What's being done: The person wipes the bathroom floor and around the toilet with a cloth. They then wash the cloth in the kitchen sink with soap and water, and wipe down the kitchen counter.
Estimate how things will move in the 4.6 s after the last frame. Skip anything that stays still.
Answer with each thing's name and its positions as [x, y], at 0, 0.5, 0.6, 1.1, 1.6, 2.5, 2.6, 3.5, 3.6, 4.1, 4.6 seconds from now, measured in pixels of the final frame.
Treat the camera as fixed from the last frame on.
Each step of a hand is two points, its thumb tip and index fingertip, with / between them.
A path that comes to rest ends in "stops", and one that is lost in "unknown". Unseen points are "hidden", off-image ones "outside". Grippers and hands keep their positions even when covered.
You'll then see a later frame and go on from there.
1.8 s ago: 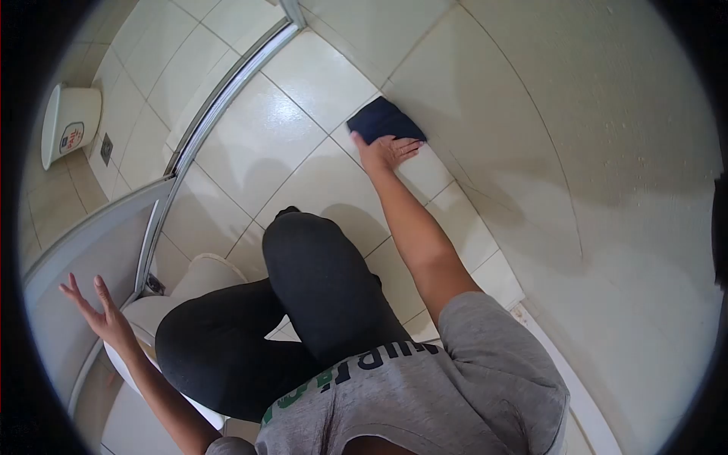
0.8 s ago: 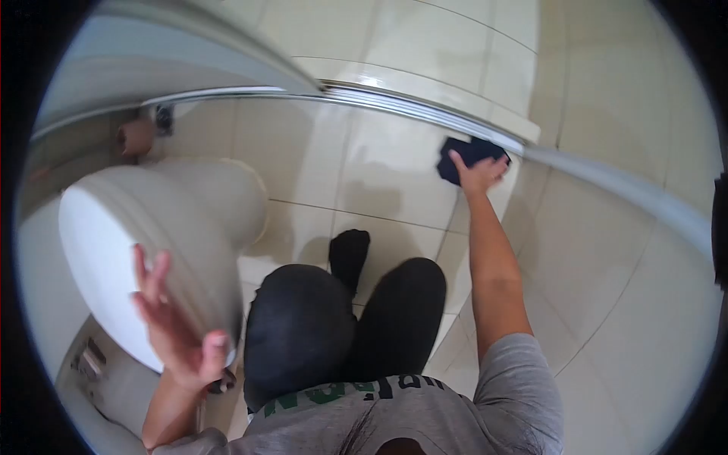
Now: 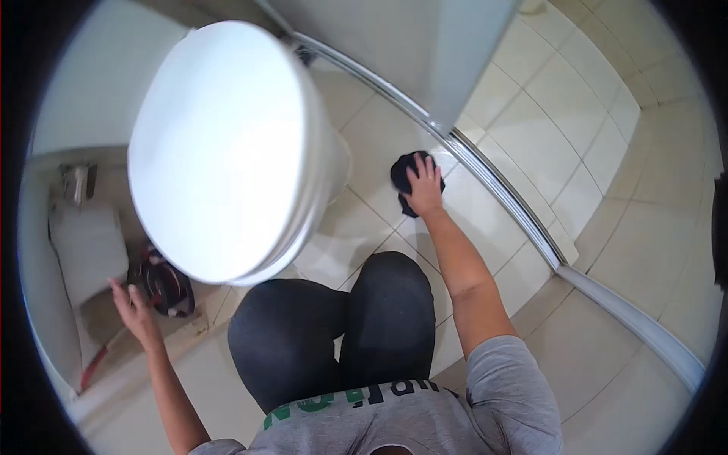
dark navy cloth: [414, 180] [426, 219] [425, 223] [421, 241] [416, 208] [257, 312] [257, 334] [290, 404] [283, 405] [245, 371] [201, 304]
white bathroom door: [131, 419] [166, 453] outside outside outside outside stops
left hand: [131, 288]/[112, 277] [191, 338]/[180, 335] [198, 336]/[192, 340] [243, 338]/[244, 342] [317, 360]/[330, 363] [318, 398]/[322, 397] [311, 404]/[315, 403] [292, 437]/[294, 440] [291, 438]/[293, 441] [292, 433]/[293, 436] [291, 432]/[293, 435]
right hand: [402, 194]/[408, 169] [418, 233]/[428, 207] [412, 233]/[429, 205] [398, 241]/[408, 214] [381, 237]/[382, 213] [259, 316]/[252, 317] [260, 335]/[256, 339] [298, 406]/[297, 412] [289, 409]/[286, 413] [250, 373]/[246, 378] [204, 310]/[196, 306]

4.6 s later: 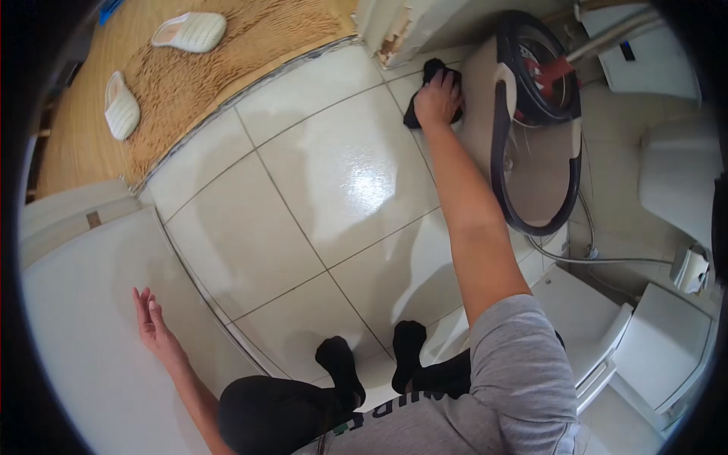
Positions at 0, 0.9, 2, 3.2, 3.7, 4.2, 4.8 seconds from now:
dark navy cloth: [435, 93] [476, 200] [484, 205] [541, 227] [552, 247] [506, 284] [471, 366]
left hand: [148, 303]/[134, 289] [543, 166]/[513, 130] [545, 165]/[512, 132] [552, 202]/[566, 169] [556, 205]/[567, 167] [548, 181]/[569, 158] [545, 165]/[542, 144]
right hand: [421, 89]/[436, 73] [468, 224]/[473, 211] [481, 222]/[497, 204] [538, 218]/[552, 209] [556, 238]/[564, 247] [509, 275]/[522, 289] [483, 358]/[477, 364]

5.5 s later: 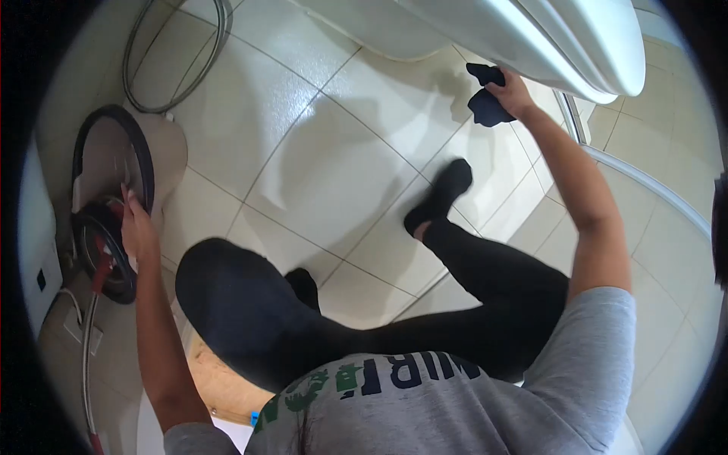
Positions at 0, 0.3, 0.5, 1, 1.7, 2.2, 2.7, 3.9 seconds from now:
dark navy cloth: [489, 96] [440, 80] [354, 82] [425, 136] [327, 211] [264, 135] [381, 106] [496, 179]
right hand: [488, 85]/[492, 70] [433, 74]/[454, 60] [323, 85]/[347, 54] [431, 138]/[424, 126] [332, 230]/[314, 219] [249, 153]/[246, 135] [374, 102]/[376, 86] [499, 173]/[511, 172]

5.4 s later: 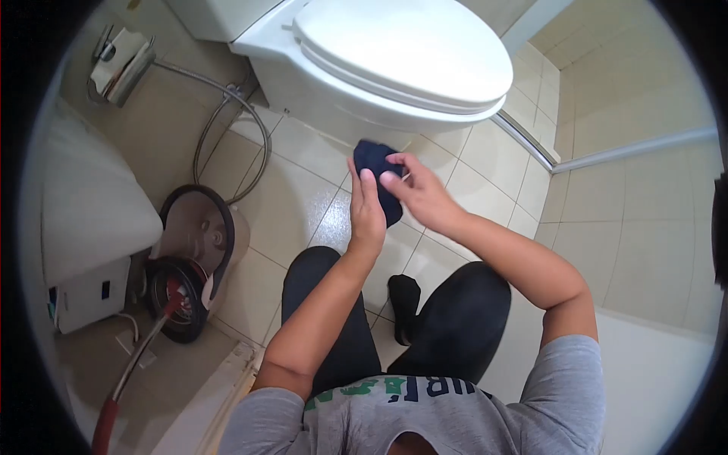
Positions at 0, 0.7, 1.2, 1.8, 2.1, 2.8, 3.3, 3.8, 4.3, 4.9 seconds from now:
dark navy cloth: [380, 180] [313, 85] [491, 127] [426, 138] [482, 130] [516, 78] [418, 110] hidden hidden [345, 140]
left hand: [368, 172]/[356, 158] [242, 220]/[235, 202] [270, 176]/[253, 158] [462, 75]/[466, 42] [463, 71]/[466, 38] [462, 74]/[463, 40] [465, 75]/[464, 42] [462, 75]/[462, 44] [451, 87]/[455, 55] [290, 204]/[263, 169]
right hand: [388, 170]/[394, 156] [312, 119]/[316, 113] [494, 148]/[494, 146] [445, 127]/[435, 115] [490, 128]/[481, 122] [519, 80]/[512, 70] [423, 112]/[421, 110] [440, 94]/[437, 90] [395, 120]/[394, 111] [345, 120]/[327, 108]

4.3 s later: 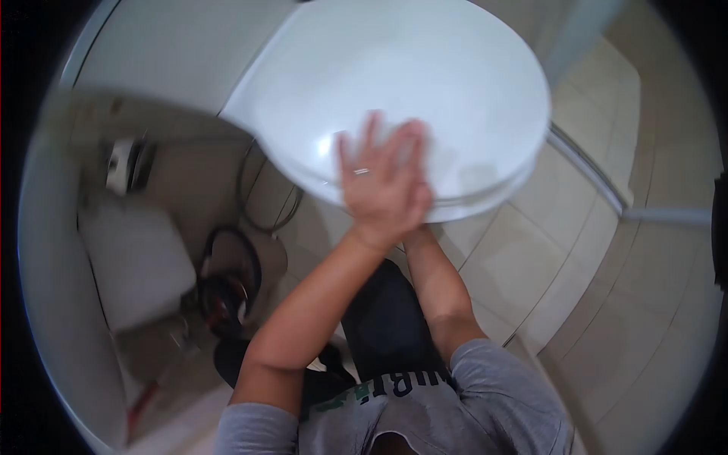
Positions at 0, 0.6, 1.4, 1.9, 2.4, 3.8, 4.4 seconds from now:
dark navy cloth: hidden [318, 228] [315, 168] [317, 213] [460, 321] outside outside
left hand: [415, 179]/[415, 130] [270, 289]/[242, 266] [253, 347]/[239, 334] [235, 337]/[221, 323] [243, 299]/[233, 268] outside outside
right hand: [406, 170]/[409, 155] [315, 208]/[301, 191] [309, 176]/[306, 155] [320, 229]/[308, 221] [447, 324]/[448, 314] outside outside

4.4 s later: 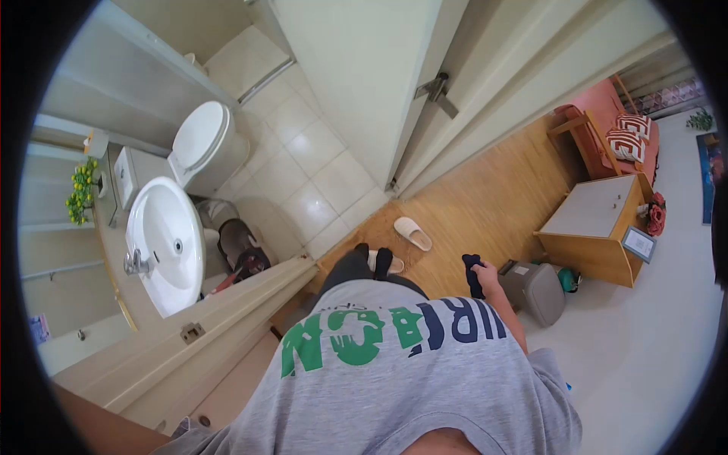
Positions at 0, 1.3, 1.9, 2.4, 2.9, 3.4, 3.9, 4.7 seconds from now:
dark navy cloth: [473, 274] [588, 201] [610, 124] [615, 83] outside outside outside outside
left hand: [302, 283]/[296, 281] [550, 180]/[538, 163] [631, 96]/[634, 91] [576, 20]/[570, 14] outside outside outside outside
right hand: [467, 269]/[470, 262] [595, 194]/[588, 190] [620, 197]/[616, 197] [619, 80]/[614, 79] [584, 25]/[579, 26] outside outside outside

